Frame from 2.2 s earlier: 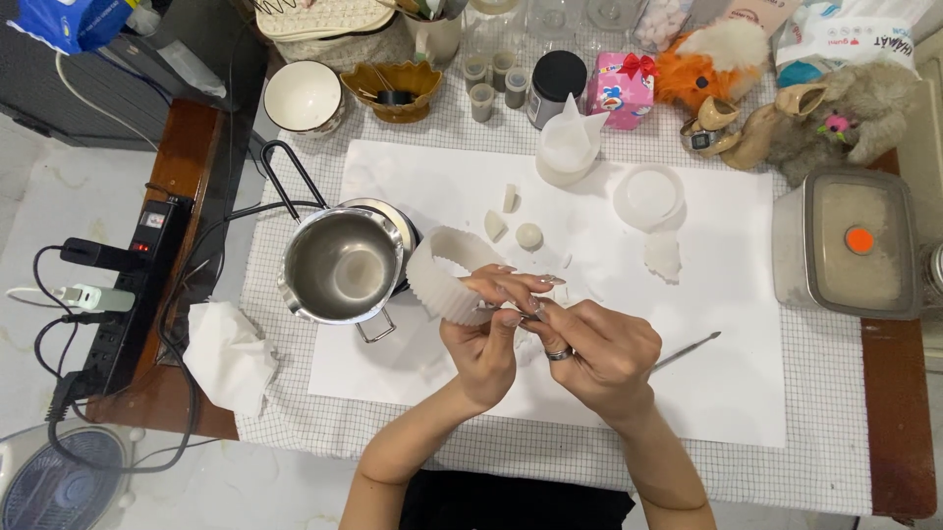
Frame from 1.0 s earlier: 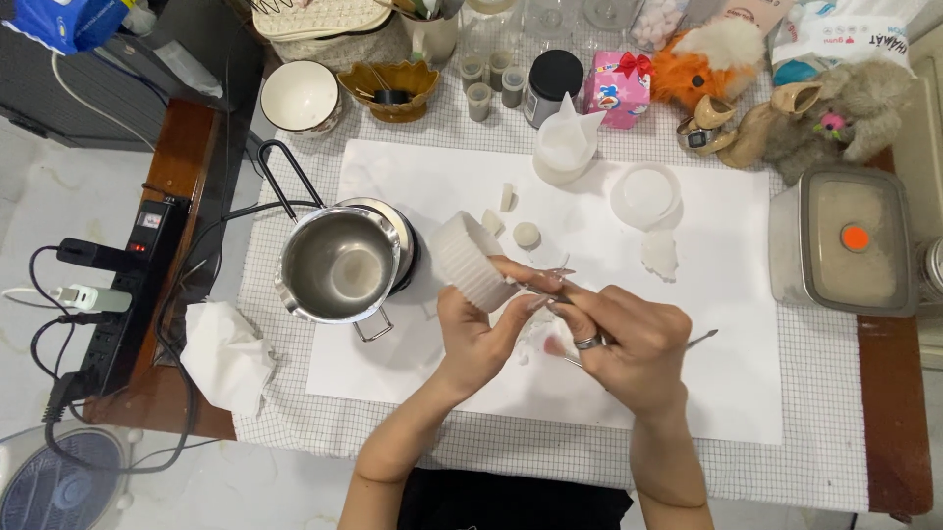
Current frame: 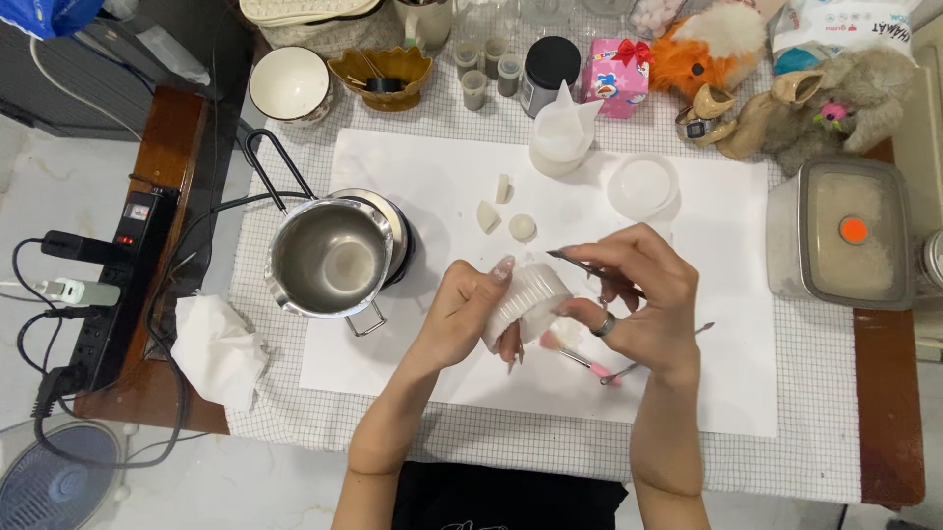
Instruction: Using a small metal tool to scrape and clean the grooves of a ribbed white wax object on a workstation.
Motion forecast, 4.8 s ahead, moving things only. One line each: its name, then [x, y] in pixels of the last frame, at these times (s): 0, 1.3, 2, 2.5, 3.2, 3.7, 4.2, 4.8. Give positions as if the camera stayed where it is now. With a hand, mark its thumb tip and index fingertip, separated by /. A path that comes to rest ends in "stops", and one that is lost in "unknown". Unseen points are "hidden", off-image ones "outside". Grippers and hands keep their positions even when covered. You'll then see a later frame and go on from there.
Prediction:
ribbed white ring-shaped mold: [525, 302] [487, 227] [484, 235] [491, 246] [487, 252] [473, 266] [456, 283] [454, 284]
thin metal scraping tool: [614, 277] [556, 355] [562, 370] [565, 380] [559, 387] [558, 394] [558, 405] [558, 404]
left hand: [517, 274]/[515, 349] [538, 298]/[519, 233] [538, 299]/[516, 249] [534, 302]/[528, 263] [515, 317]/[513, 279] [520, 340]/[532, 293] [516, 360]/[535, 292] [519, 364]/[532, 285]
right hand: [554, 298]/[571, 253] [536, 338]/[549, 289] [546, 346]/[567, 320] [549, 347]/[566, 325] [529, 345]/[518, 287] [534, 359]/[516, 305] [535, 364]/[517, 308] [529, 355]/[510, 303]

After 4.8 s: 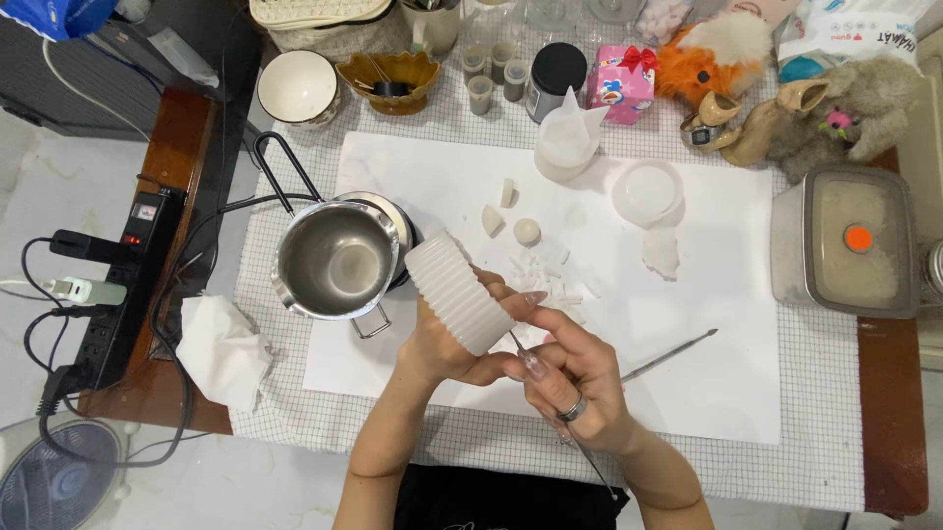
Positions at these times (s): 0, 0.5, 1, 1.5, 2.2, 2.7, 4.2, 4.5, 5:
ribbed white ring-shaped mold: [458, 293] [460, 297] [467, 297] [459, 280] [461, 245] [458, 258] [475, 239] [469, 233] [499, 239]
thin metal scraping tool: [561, 414] [560, 415] [555, 408] [550, 406] [544, 383] [553, 391] [553, 349] [567, 348] [601, 303]
left hand: [522, 373]/[536, 295] [529, 363]/[544, 306] [543, 386]/[543, 309] [490, 358]/[543, 299] [464, 300]/[506, 260] [466, 320]/[515, 290] [469, 293]/[521, 267] [451, 254]/[503, 256] [471, 256]/[505, 268]
right hand: [533, 364]/[513, 312] [531, 368]/[516, 331] [533, 360]/[525, 348] [519, 356]/[503, 312] [518, 339]/[504, 280] [520, 344]/[500, 302] [520, 305]/[506, 278] [545, 321]/[536, 266] [552, 300]/[546, 296]

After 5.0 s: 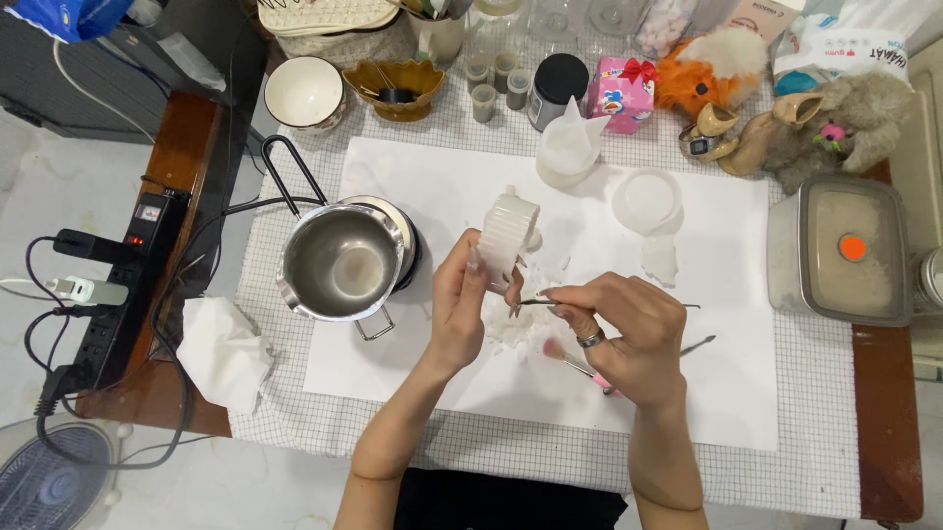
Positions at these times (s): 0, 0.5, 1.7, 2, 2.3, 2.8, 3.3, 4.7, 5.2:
ribbed white ring-shaped mold: [505, 240] [539, 270] [551, 280] [541, 291] [534, 266] [491, 239] [488, 252] [447, 247] [470, 266]
thin metal scraping tool: [604, 303] [595, 300] [594, 312] [586, 331] [588, 321] [624, 314] [549, 349] [558, 382] [563, 376]
left hand: [478, 256]/[511, 268] [502, 275]/[539, 289] [509, 288]/[548, 309] [507, 312]/[551, 334] [493, 287]/[532, 291] [465, 259]/[486, 224] [468, 264]/[509, 240] [437, 297]/[483, 287] [533, 324]/[522, 272]
right hand: [556, 300]/[551, 296] [568, 295]/[581, 268] [563, 308]/[549, 275] [566, 325]/[570, 313] [567, 320]/[580, 288] [584, 307]/[584, 289] [537, 343]/[540, 310] [540, 372]/[524, 338] [550, 368]/[532, 336]

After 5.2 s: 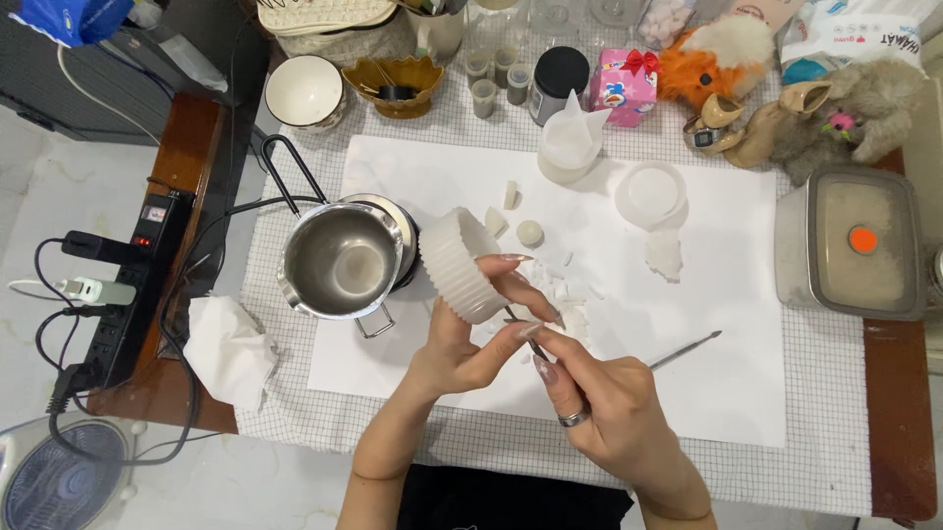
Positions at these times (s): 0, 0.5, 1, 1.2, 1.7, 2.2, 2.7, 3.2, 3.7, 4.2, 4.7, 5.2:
ribbed white ring-shaped mold: [466, 265] [482, 264] [482, 265] [487, 265] [464, 258] [467, 264] [478, 277] [477, 295] [492, 268] [498, 258] [470, 247] [469, 273]
thin metal scraping tool: [561, 375] [556, 385] [557, 387] [553, 387] [557, 395] [549, 388] [560, 393] [570, 419] [564, 393] [568, 375] [560, 370] [568, 367]
left hand: [530, 323]/[517, 271] [486, 318]/[529, 315] [486, 312]/[528, 322] [474, 303]/[528, 322] [462, 301]/[520, 308] [469, 309]/[524, 303] [491, 328]/[531, 318] [523, 359]/[538, 330] [495, 311]/[537, 323] [482, 286]/[539, 288] [499, 315]/[512, 256] [525, 332]/[529, 291]
right hand: [549, 367]/[530, 336] [535, 373]/[536, 308] [539, 376]/[536, 313] [533, 376]/[532, 310] [537, 380]/[537, 320] [530, 378]/[539, 311] [539, 378]/[539, 316] [544, 395]/[549, 327] [541, 377]/[547, 312] [554, 362]/[556, 322] [553, 361]/[543, 331] [552, 359]/[539, 351]

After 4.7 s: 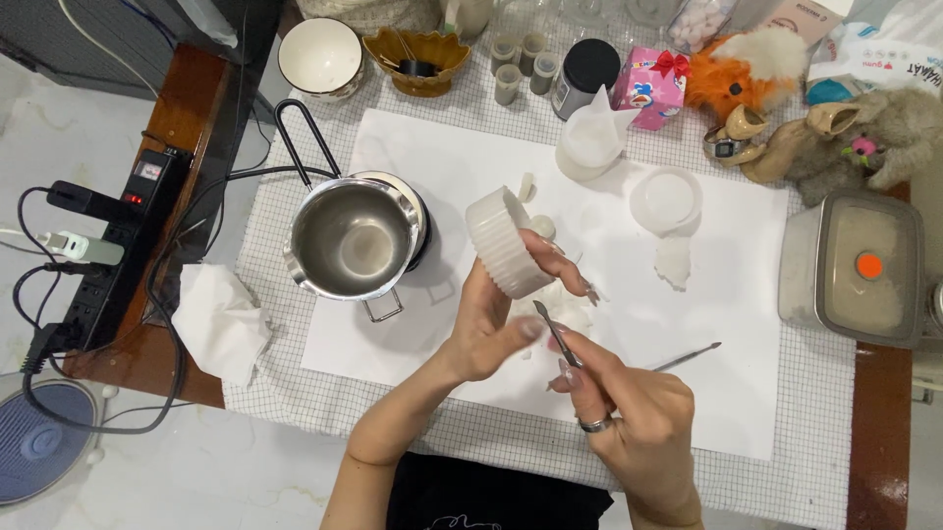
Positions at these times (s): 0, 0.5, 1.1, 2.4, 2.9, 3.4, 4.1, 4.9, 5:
ribbed white ring-shaped mold: [508, 243] [503, 269] [496, 276] [474, 290] [475, 294] [481, 286] [484, 283] stops
left hand: [536, 316]/[549, 255] [558, 336]/[564, 293] [557, 331]/[558, 326] [549, 325]/[561, 327] [549, 325]/[560, 326] [555, 319]/[566, 317] [556, 317]/[568, 318] [558, 312]/[575, 309] [560, 311]/[584, 310]
right hand: [577, 366]/[569, 335] [574, 363]/[558, 353] [571, 358]/[558, 350] [564, 355]/[556, 360] [561, 358]/[561, 366] [572, 354]/[563, 367] [570, 351]/[565, 362] [571, 346]/[562, 352] [569, 344]/[562, 347]

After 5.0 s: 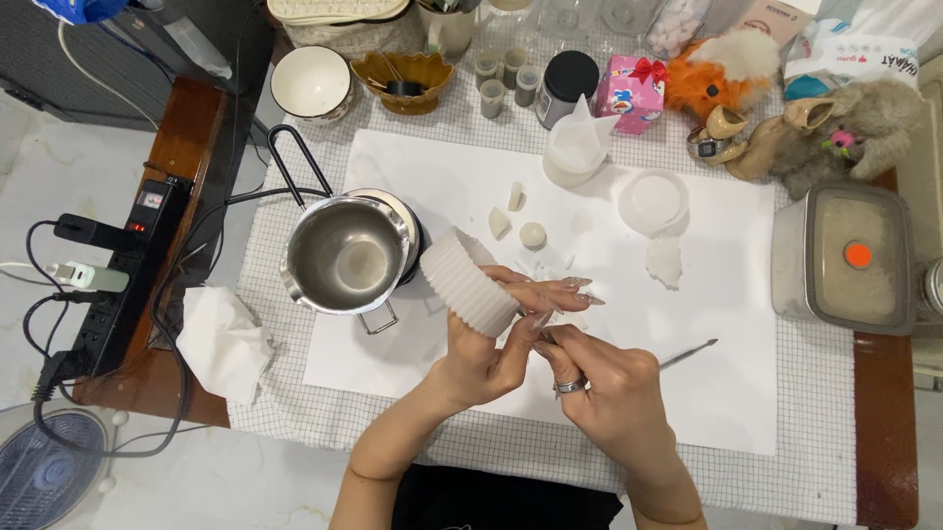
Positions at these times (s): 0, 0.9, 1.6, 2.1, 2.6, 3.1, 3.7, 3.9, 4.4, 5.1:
ribbed white ring-shaped mold: [469, 281] [501, 279] [490, 271] [477, 288] [478, 300] [493, 283] [476, 264] [487, 283] [477, 297] [459, 308]
thin metal scraping tool: [576, 362] [590, 368] [575, 354] [573, 364] [575, 373] [578, 382] [566, 360] [572, 374] stops
left hand: [540, 310]/[564, 308] [551, 325]/[555, 278] [538, 330]/[546, 266] [538, 330]/[560, 319] [529, 329]/[567, 319] [492, 316]/[545, 267] [484, 311]/[520, 238] [545, 341]/[540, 268] [536, 349]/[549, 315] [528, 338]/[540, 332]
right hand: [556, 344]/[550, 347] [570, 351]/[559, 350] [552, 341]/[554, 344] [547, 349]/[543, 344] [549, 354]/[547, 349] [555, 358]/[552, 350] [548, 349]/[551, 357] [554, 358]/[550, 355] [550, 367]/[538, 352] [542, 362]/[540, 356]

